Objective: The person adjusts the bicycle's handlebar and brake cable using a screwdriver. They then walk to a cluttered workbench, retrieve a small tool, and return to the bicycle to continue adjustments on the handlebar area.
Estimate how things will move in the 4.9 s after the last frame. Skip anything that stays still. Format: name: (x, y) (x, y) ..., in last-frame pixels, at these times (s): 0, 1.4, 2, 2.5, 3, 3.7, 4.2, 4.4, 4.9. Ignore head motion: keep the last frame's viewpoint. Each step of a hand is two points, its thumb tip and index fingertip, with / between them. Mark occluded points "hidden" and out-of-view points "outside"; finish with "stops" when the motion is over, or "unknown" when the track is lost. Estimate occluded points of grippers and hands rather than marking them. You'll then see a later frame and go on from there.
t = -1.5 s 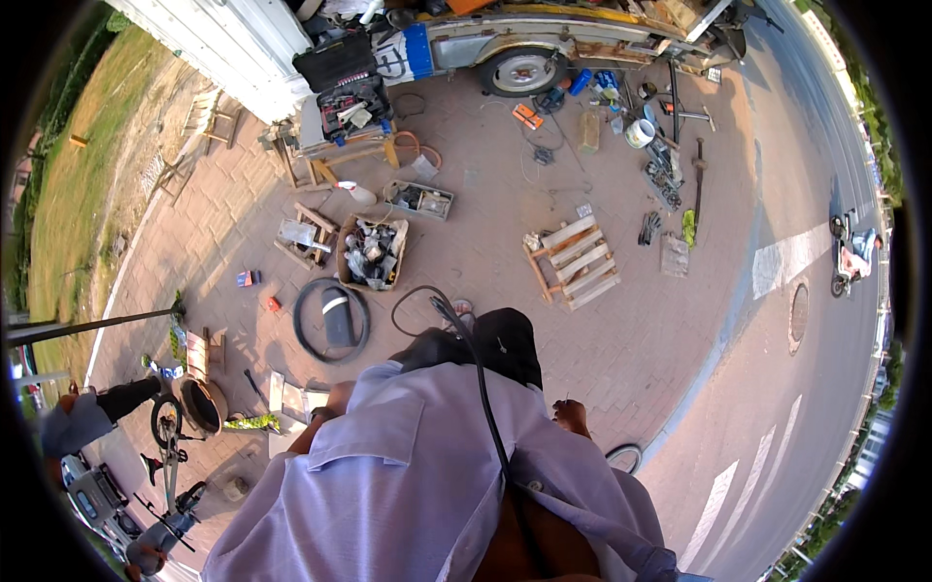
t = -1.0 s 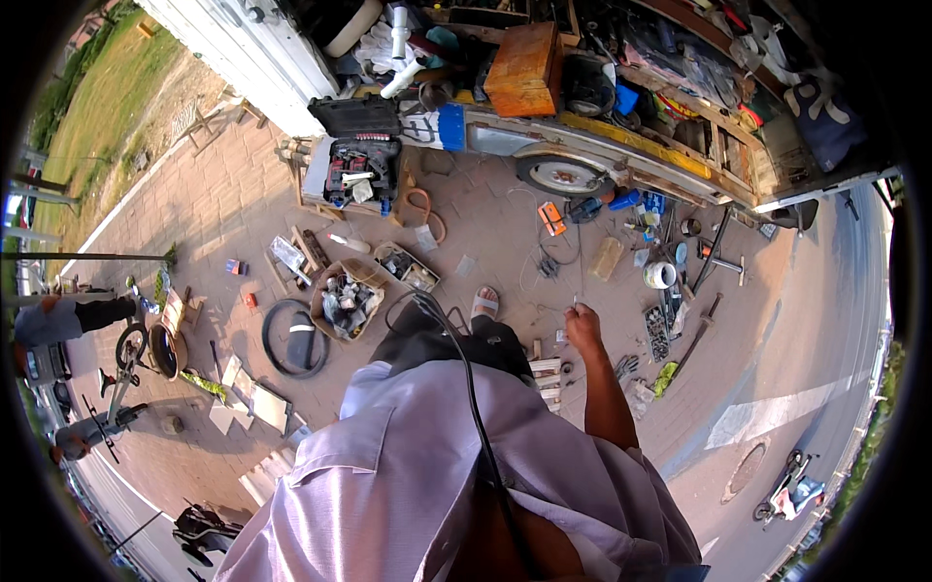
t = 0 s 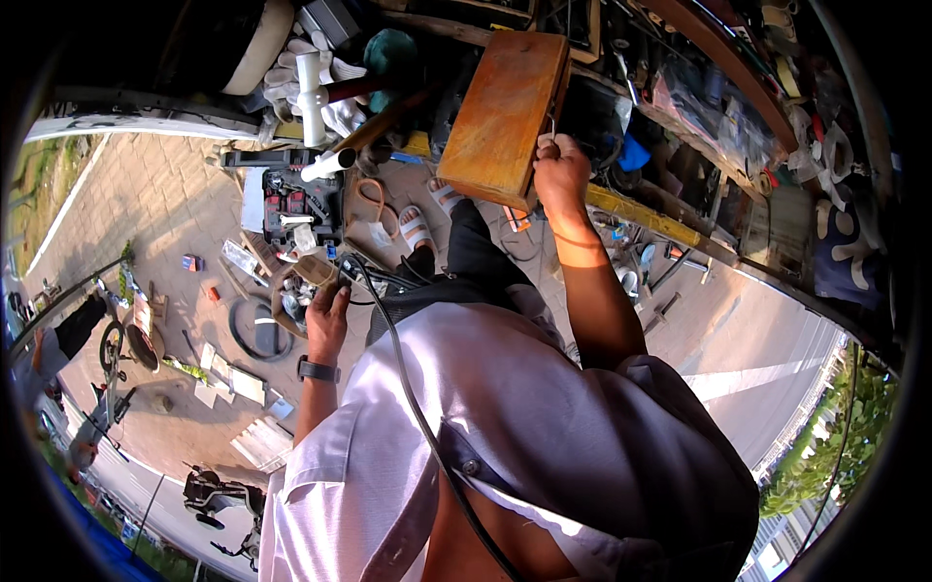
small metal hex key: (553, 131) (470, 22) hidden hidden hidden hidden hidden hidden hidden
long L-shaped hex key: hidden hidden hidden hidden hidden (431, 17) (356, 278) (300, 334) (230, 413)
left hand: (345, 290)/(346, 282) (467, 176)/(446, 152) (396, 319)/(393, 317) (417, 334)/(415, 331) (427, 353)/(427, 351) (445, 408)/(449, 405) (417, 454)/(422, 448) (404, 459)/(407, 453) (380, 486)/(386, 481)
right hand: (547, 142)/(540, 141) (466, 23)/(465, 13) outside outside outside (444, 35)/(423, 19) (343, 281)/(344, 280) (307, 306)/(310, 303) (233, 416)/(233, 409)

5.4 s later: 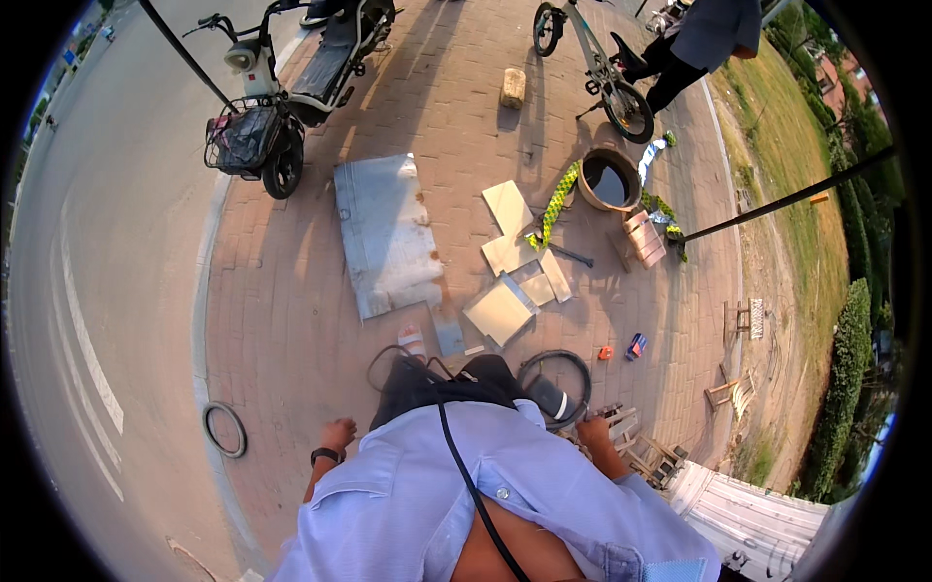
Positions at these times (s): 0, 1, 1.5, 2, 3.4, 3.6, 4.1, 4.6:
long L-shaped hex key: (600, 317) (553, 46) (543, 12) outside outside stops
left hand: (357, 425)/(351, 422) (375, 97)/(372, 106) outside outside outside outside outside outside
right hand: (577, 423)/(583, 427) (554, 40)/(563, 44) (545, 7)/(546, 13) outside outside outside outside outside

